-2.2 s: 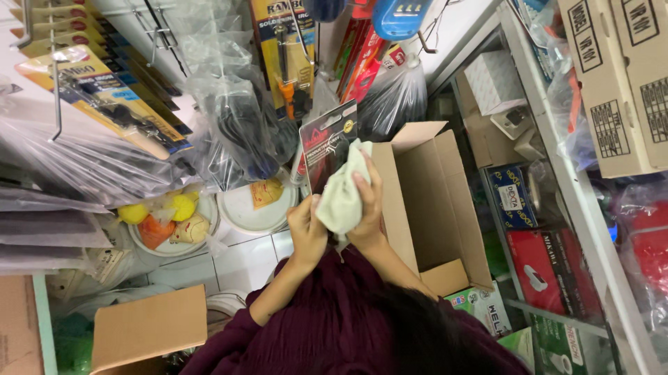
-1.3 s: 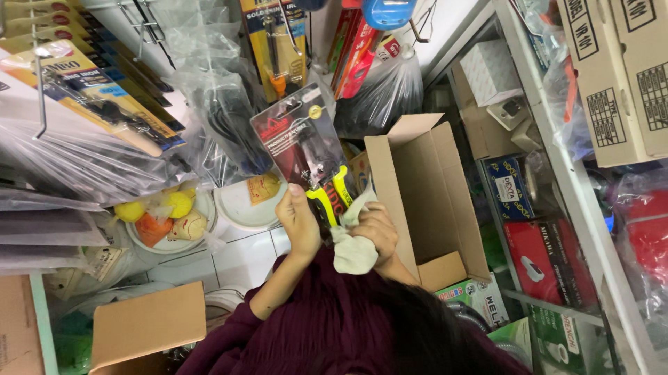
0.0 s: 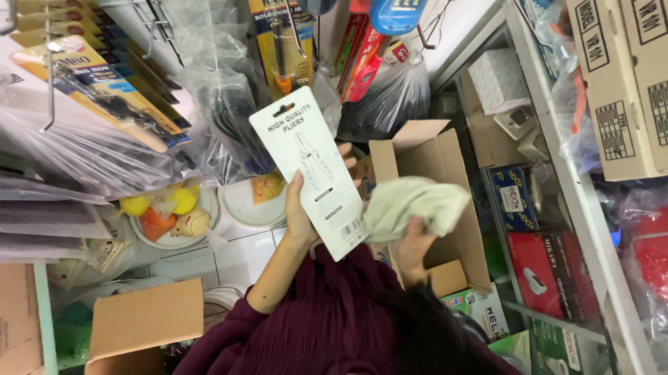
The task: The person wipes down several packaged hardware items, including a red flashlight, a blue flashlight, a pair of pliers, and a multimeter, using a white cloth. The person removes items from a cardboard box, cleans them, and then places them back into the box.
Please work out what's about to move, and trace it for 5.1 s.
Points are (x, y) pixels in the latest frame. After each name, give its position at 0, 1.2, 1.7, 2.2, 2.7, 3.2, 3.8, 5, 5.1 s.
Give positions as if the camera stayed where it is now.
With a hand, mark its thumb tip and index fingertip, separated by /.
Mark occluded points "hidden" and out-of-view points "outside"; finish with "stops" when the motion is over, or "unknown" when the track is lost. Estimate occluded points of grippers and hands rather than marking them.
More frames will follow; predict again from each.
white cloth: (413, 206) (394, 169) (422, 164) (459, 181) (417, 190) (480, 169) (555, 50) outside (481, 14)
packaged yellow-handled pliers: (310, 172) (352, 227) (354, 192) (407, 177) (387, 155) (461, 128) outside outside outside
left hand: (296, 169)/(330, 141) (364, 218)/(375, 201) (365, 209)/(359, 173) (381, 209)/(373, 166) (377, 194)/(373, 175) (432, 179)/(431, 156) (505, 56)/(503, 35) (434, 24)/(433, 20) (432, 44)/(430, 39)
right hand: (410, 220)/(425, 201) (399, 160)/(399, 152) (447, 184)/(425, 153) (435, 177)/(446, 158) (405, 196)/(408, 178) (460, 167)/(462, 150) (528, 51)/(534, 36) outside (461, 17)/(467, 14)

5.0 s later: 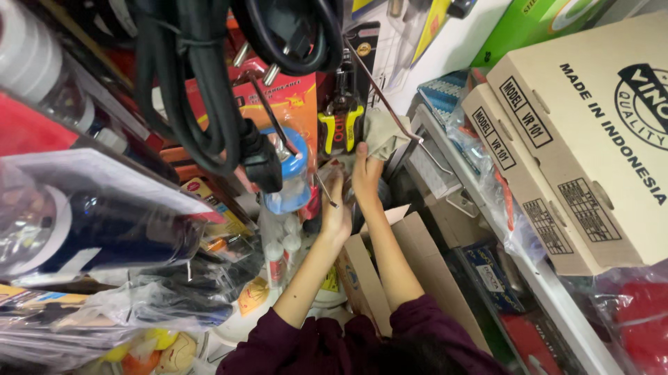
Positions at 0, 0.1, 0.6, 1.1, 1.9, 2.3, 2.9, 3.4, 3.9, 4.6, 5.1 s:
white cloth: (384, 134) (383, 155) (362, 264) (364, 317) (377, 304) (377, 304) (369, 300) (377, 299) (450, 306) outside (403, 331)
packaged yellow-handled pliers: hidden hidden hidden hidden hidden hidden hidden hidden (422, 280) (343, 348) outside
left hand: (338, 178)/(339, 169) (343, 194)/(344, 184) (366, 311)/(333, 255) (363, 322)/(351, 285) (368, 320)/(366, 303) (370, 318)/(370, 303) (372, 319)/(373, 305) (371, 322)/(370, 309) (376, 308)/(372, 286) (332, 354)/(361, 351) outside/(364, 357)
right hand: (361, 146)/(364, 138) (364, 164)/(372, 154) (352, 287)/(357, 269) (360, 320)/(369, 304) (372, 280)/(383, 272) (371, 278)/(378, 273) (373, 285)/(375, 281) (376, 288)/(378, 282) (460, 279)/(456, 284) (455, 355)/(444, 326) (429, 306)/(405, 297)

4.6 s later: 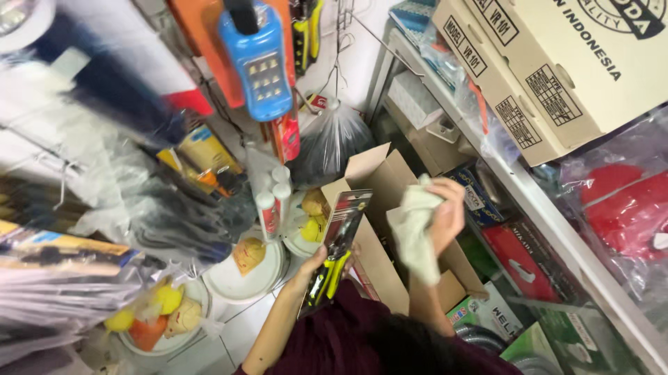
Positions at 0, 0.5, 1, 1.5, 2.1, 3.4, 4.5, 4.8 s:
white cloth: (415, 229) (385, 214) (357, 237) (334, 242) (287, 269) (289, 292) (339, 281) (301, 305)
packaged yellow-handled pliers: (336, 250) (334, 269) (335, 281) (325, 262) (265, 243) (240, 263) (250, 241) (235, 239)
left hand: (327, 253)/(353, 252) (338, 266)/(355, 249) (332, 258)/(341, 262) (311, 263)/(322, 261) (262, 263)/(279, 259) (223, 282)/(249, 276) (220, 255)/(237, 248) (232, 260)/(232, 225)
right hand: (425, 204)/(415, 191) (403, 185)/(382, 187) (352, 211)/(354, 202) (357, 218)/(356, 196) (298, 243)/(301, 216) (280, 295)/(286, 248) (327, 257)/(323, 248) (309, 302)/(297, 282)

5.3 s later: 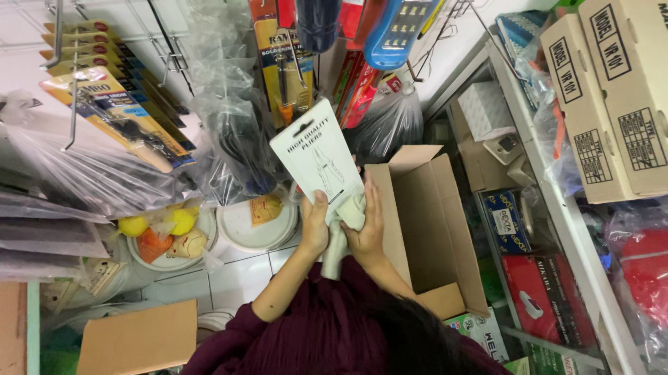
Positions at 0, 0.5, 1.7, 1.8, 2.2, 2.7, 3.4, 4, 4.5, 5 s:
white cloth: (343, 224) (390, 207) (445, 219) (402, 225) (381, 227) (452, 183) (476, 104) (475, 38) (459, 16) (481, 92)
packaged yellow-handled pliers: (318, 161) (363, 220) (379, 209) (388, 202) (420, 198) (433, 162) (495, 33) outside outside outside
left hand: (316, 186)/(333, 159) (368, 232)/(373, 199) (363, 234)/(376, 198) (366, 230)/(381, 193) (386, 240)/(398, 193) (389, 201)/(385, 185) (446, 118)/(439, 104) (439, 105)/(425, 64) (417, 146)/(416, 125) (408, 154)/(409, 132)
right hand: (342, 217)/(368, 190) (396, 212)/(419, 174) (441, 200)/(438, 183) (404, 217)/(405, 197) (398, 214)/(399, 197) (461, 185)/(451, 170) (477, 98)/(495, 87) (473, 34)/(484, 24) (461, 13)/(470, 7) (476, 95)/(485, 81)

